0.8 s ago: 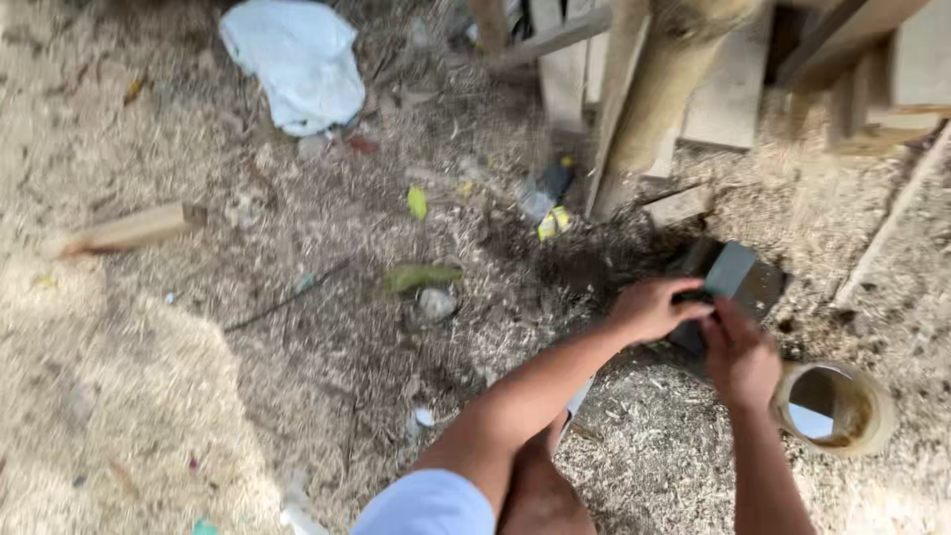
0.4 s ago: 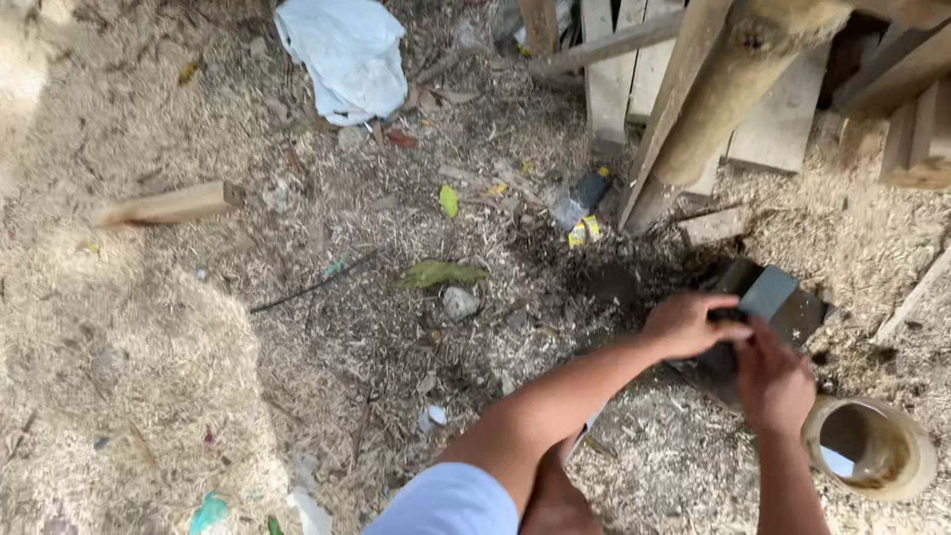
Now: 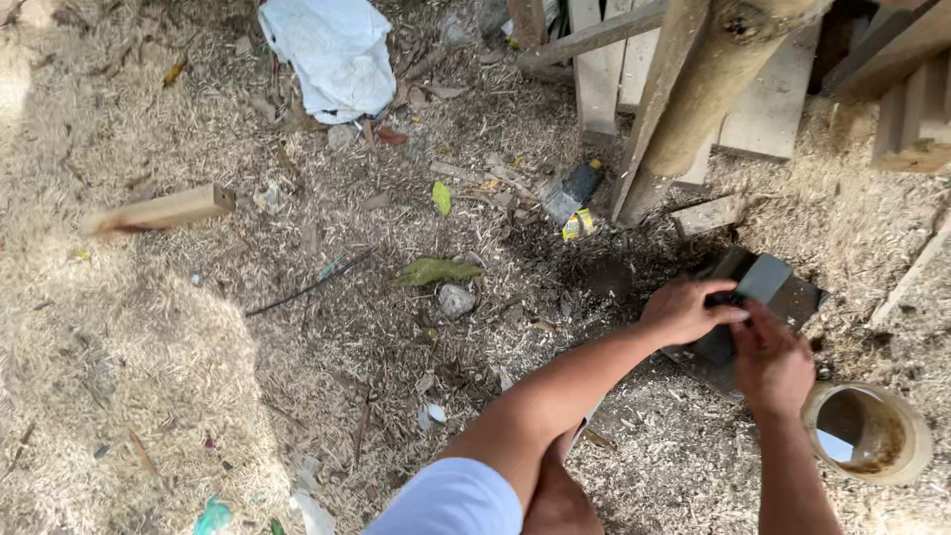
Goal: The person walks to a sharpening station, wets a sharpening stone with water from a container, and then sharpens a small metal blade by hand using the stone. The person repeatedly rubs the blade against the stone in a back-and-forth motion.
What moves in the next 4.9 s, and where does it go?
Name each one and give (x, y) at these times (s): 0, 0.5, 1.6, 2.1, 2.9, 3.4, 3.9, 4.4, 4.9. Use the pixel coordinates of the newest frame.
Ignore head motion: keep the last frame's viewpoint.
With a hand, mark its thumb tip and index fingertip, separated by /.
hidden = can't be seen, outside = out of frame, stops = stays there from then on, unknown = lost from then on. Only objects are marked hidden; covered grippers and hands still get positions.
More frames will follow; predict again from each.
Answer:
small dark metal blade: (724, 300) (722, 306) (725, 298) (715, 319) (692, 346) (720, 312) (726, 307) (701, 356) (748, 316)
left hand: (733, 332)/(721, 303) (738, 332)/(729, 303) (740, 322)/(726, 289) (734, 336)/(723, 303) (719, 344)/(711, 310) (737, 334)/(726, 301) (730, 338)/(720, 307) (720, 353)/(713, 321) (736, 344)/(728, 313)
right hand: (735, 337)/(736, 319) (726, 341)/(741, 321) (727, 325)/(738, 313) (731, 341)/(745, 319) (712, 346)/(721, 327) (728, 340)/(743, 321) (750, 349)/(760, 328) (876, 402)/(861, 391) (758, 367)/(776, 340)

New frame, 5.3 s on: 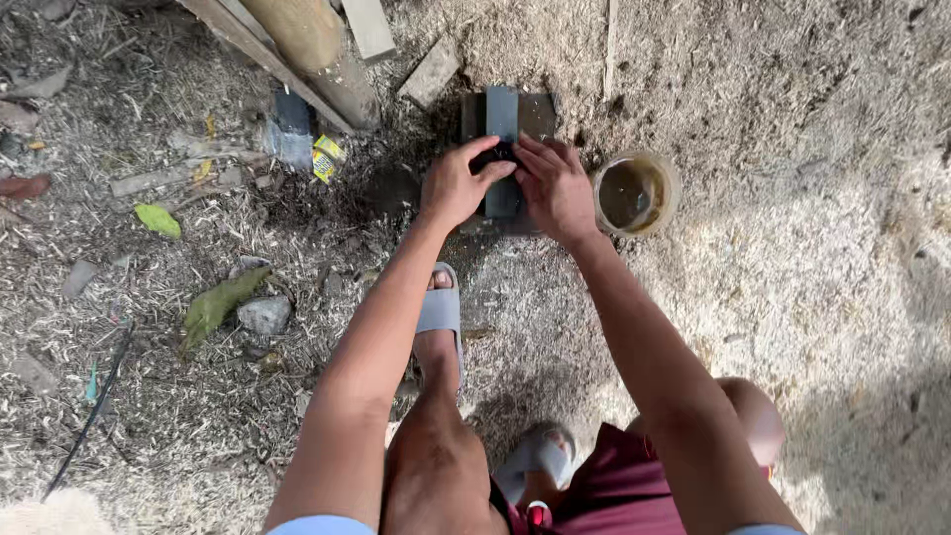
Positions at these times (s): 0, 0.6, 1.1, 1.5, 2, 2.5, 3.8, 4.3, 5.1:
small dark metal blade: (496, 156) (497, 231) (501, 186) (503, 181) (505, 157) (500, 209) (513, 178) (500, 169) (494, 167)
right hand: (524, 201)/(522, 177) (512, 220)/(508, 198) (525, 198)/(515, 169) (521, 209)/(517, 180) (521, 195)/(522, 178) (522, 211)/(514, 184) (525, 205)/(520, 175) (522, 194)/(518, 171) (518, 187)/(509, 168)

